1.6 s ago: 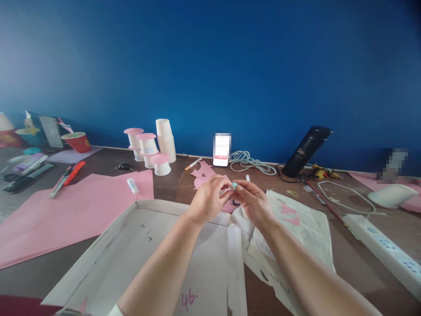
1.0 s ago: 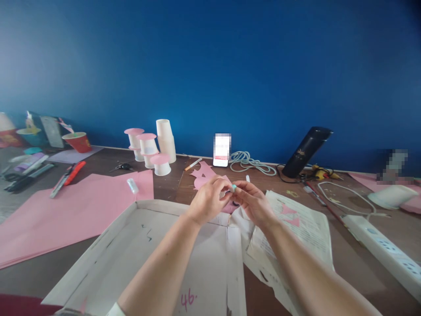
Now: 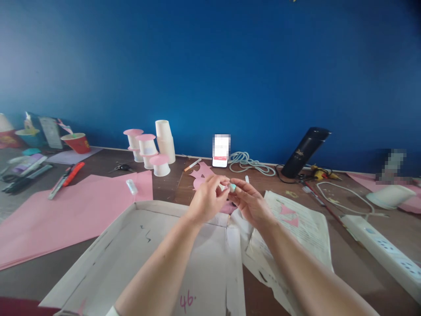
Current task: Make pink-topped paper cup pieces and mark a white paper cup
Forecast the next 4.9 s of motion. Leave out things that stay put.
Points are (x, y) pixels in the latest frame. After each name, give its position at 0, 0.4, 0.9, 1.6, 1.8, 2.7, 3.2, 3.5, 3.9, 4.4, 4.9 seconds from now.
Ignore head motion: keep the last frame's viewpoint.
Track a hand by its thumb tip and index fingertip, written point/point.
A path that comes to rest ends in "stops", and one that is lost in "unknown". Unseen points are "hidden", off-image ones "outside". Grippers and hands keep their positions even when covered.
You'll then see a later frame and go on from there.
right hand: (237, 187)/(234, 180) (236, 188)/(232, 183) (235, 189)/(231, 182) (230, 193)/(227, 184) (230, 193)/(228, 182) (230, 191)/(228, 183) (233, 189)/(228, 184) (234, 190)/(227, 184) (235, 190)/(229, 184) stops

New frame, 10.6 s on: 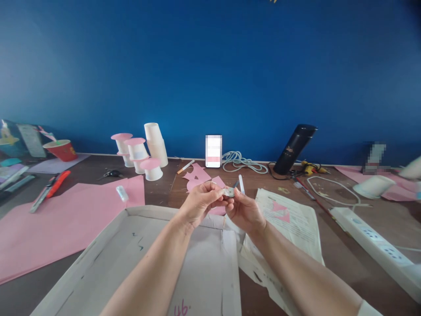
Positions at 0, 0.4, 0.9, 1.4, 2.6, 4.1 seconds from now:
small teal craft tool: (229, 192) (232, 193) (236, 197) hidden hidden hidden
small white applicator piece: hidden (225, 194) (228, 197) (196, 168) (206, 182) (221, 185)
white paper cup: (211, 206) (211, 206) (211, 206) (211, 206) (210, 195) (228, 189)
left hand: (225, 190)/(219, 195) (224, 192)/(221, 195) (225, 194)/(221, 197) (192, 170)/(193, 169) (206, 184)/(208, 181) (215, 191)/(222, 187)
right hand: (233, 190)/(227, 191) (237, 192)/(229, 191) (241, 193)/(234, 194) (226, 190)/(226, 195) (206, 199)/(211, 188) (223, 187)/(225, 184)

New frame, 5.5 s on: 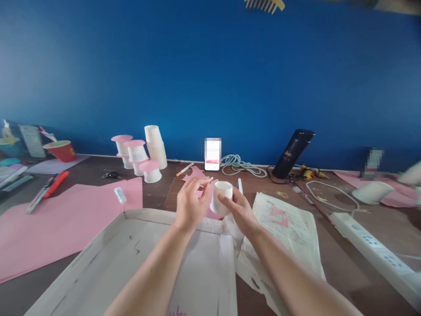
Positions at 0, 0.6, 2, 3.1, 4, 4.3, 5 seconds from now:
small white applicator piece: (211, 179) (216, 185) (218, 187) (222, 192) (224, 191) (215, 184) (216, 188)
white paper cup: (222, 197) (228, 196) (226, 197) (229, 190) (229, 194) (227, 195) (224, 196)
left hand: (209, 186)/(213, 183) (215, 190)/(220, 188) (215, 191)/(220, 190) (218, 194)/(225, 192) (222, 198)/(230, 193) (214, 186)/(215, 185) (215, 188)/(216, 187)
right hand: (222, 194)/(219, 187) (233, 187)/(219, 185) (227, 190)/(221, 192) (224, 194)/(233, 177) (224, 194)/(228, 186) (223, 191)/(227, 189) (220, 196)/(225, 185)

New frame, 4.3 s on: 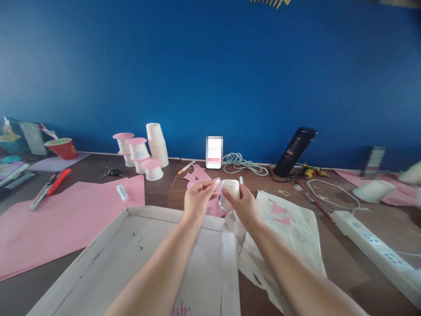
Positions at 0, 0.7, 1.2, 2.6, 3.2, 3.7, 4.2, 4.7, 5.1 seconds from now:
small white applicator piece: (217, 182) (218, 186) (219, 189) (218, 191) (219, 182) (222, 189) stops
left hand: (216, 184)/(217, 183) (217, 186)/(218, 185) (216, 191)/(223, 189) (215, 192)/(220, 194) (213, 188)/(219, 185) (219, 192)/(224, 195) stops
right hand: (225, 189)/(229, 187) (222, 193)/(226, 183) (222, 193)/(227, 186) (222, 197)/(229, 181) (224, 195)/(230, 180) stops

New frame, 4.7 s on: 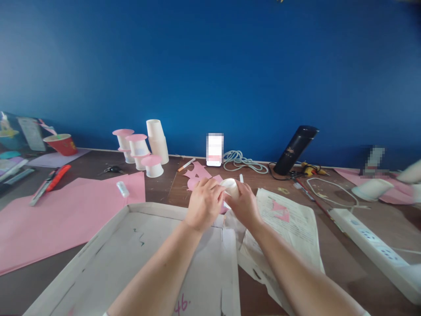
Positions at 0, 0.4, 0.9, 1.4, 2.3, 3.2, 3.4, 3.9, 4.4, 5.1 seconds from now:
small white applicator piece: (224, 189) (224, 189) (220, 185) (216, 181) (220, 187) hidden hidden hidden (222, 184) (221, 183)
left hand: (221, 190)/(225, 193) (221, 190)/(224, 193) (222, 191)/(226, 195) (216, 180)/(212, 185) (219, 190)/(224, 187) (219, 190)/(226, 191) (218, 190)/(226, 191) (221, 189)/(226, 190) (220, 188)/(226, 184) (220, 184)/(222, 184)

